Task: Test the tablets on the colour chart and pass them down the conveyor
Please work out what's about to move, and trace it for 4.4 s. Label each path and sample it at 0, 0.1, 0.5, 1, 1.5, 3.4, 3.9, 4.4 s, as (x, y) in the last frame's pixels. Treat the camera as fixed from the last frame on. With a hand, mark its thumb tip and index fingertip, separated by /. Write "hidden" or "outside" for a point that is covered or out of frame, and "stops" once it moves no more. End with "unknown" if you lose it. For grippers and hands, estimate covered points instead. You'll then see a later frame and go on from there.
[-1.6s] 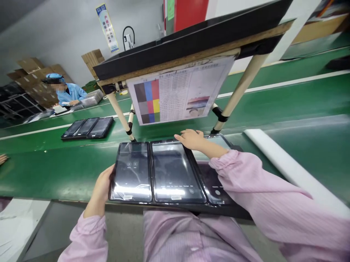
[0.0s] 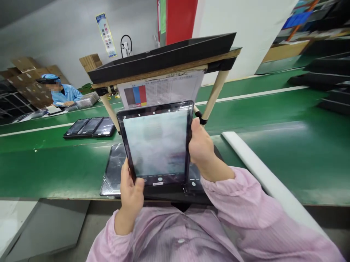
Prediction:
black tablet in clear film: (157, 146) (158, 145) (157, 143) (154, 153) (159, 162) (162, 165) stops
right hand: (193, 113)/(172, 122) (191, 113)/(173, 120) (191, 113)/(172, 114) (188, 113)/(174, 116) (186, 117)/(181, 129) unknown

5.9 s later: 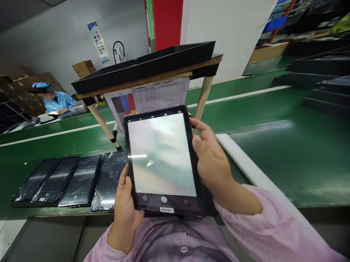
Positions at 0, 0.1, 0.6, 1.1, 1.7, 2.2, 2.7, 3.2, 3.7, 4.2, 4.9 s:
black tablet in clear film: (162, 162) (146, 155) (147, 145) (147, 145) (150, 166) (193, 174) (198, 175) stops
left hand: (129, 173)/(128, 164) (117, 174)/(116, 164) (149, 181)/(113, 160) (152, 182)/(115, 162) (121, 176)/(118, 163) (165, 172)/(162, 161) (172, 189)/(174, 172) (148, 179)/(148, 170) (113, 181)/(114, 175) (108, 178)/(110, 172) (117, 180)/(122, 174)
right hand: (191, 133)/(188, 121) (177, 146)/(168, 130) (175, 139)/(160, 140) (176, 139)/(162, 138) (196, 148)/(185, 119) (248, 131)/(212, 125) (212, 155)/(199, 144) (219, 169)/(205, 163) (216, 174)/(207, 170) (174, 177)/(169, 173) (172, 174)/(168, 173)

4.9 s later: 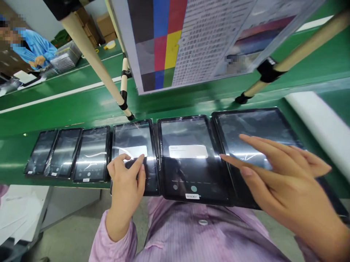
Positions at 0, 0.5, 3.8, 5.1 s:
black tablet in clear film: (135, 154) (131, 157) hidden outside
black tablet in clear film: (42, 152) (42, 152) (37, 156) (111, 162)
black tablet in clear film: (64, 153) (64, 153) (64, 154) (146, 169)
black tablet in clear film: (92, 154) (92, 154) (93, 154) (184, 169)
flat black tray: (202, 164) (195, 164) hidden outside
flat black tray: (66, 156) (66, 156) (72, 157) (148, 173)
long white foam strip: (325, 130) (325, 130) hidden (313, 197)
left hand: (139, 166)/(145, 156) (114, 171)/(111, 163) (87, 177)/(92, 175) (202, 199)/(215, 200)
right hand: (244, 167)/(225, 159) (342, 154)/(332, 136) unknown

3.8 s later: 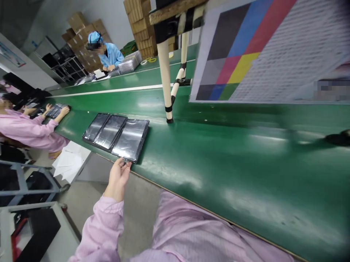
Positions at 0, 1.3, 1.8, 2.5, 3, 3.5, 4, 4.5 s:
black tablet in clear film: (95, 127) (150, 149) (178, 154) stops
black tablet in clear film: (110, 132) (180, 168) (237, 178) stops
black tablet in clear film: (131, 139) (221, 189) outside stops
flat black tray: (115, 136) (183, 175) (247, 188) stops
long white foam strip: hidden (331, 238) (314, 213) (296, 186) (269, 180) (261, 174) outside hidden
left hand: (121, 155)/(124, 155) (233, 223)/(250, 239) (251, 249)/(252, 246) (164, 188)/(173, 179) (157, 179)/(164, 166) (167, 183)/(172, 178) (227, 215)/(235, 206) (275, 245)/(277, 235)

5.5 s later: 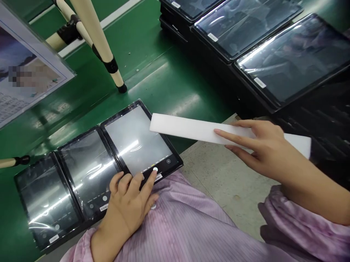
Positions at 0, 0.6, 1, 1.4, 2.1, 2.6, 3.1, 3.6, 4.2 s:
black tablet in clear film: (46, 202) (46, 202) (46, 202) (46, 202) (31, 220) (16, 238) outside outside outside
long white foam strip: (230, 135) (186, 88) (176, 127) stops
left hand: (152, 192)/(154, 175) (112, 219)/(115, 201) (102, 223)/(100, 207) (76, 238)/(76, 223) unknown
right hand: (229, 142)/(215, 132) (186, 117)/(192, 100) (157, 150)/(161, 123) (164, 156)/(161, 130) (162, 150)/(161, 128) (124, 185)/(125, 152) outside (7, 243)/(31, 206) (13, 242)/(20, 191)

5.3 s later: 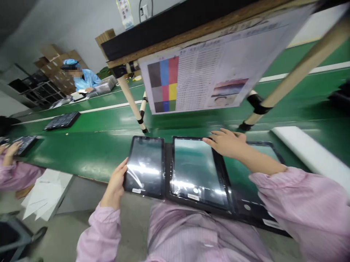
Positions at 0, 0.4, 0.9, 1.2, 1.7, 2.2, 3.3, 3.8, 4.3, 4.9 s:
black tablet in clear film: (197, 172) (200, 174) (206, 178) (217, 178) (197, 140) (192, 138) (194, 170) (191, 170) stops
black tablet in clear film: (257, 189) (257, 189) (257, 189) (257, 189) (257, 189) (257, 189) (257, 189) (257, 189) (280, 190) (319, 178)
left hand: (131, 164)/(130, 158) (136, 185)/(137, 186) (167, 201)/(181, 203) (165, 205)/(170, 183) (177, 179)/(158, 155) (190, 176)/(153, 156) (168, 176)/(162, 162) (197, 178)/(193, 162) (274, 203)/(245, 171) (245, 215)/(207, 162)

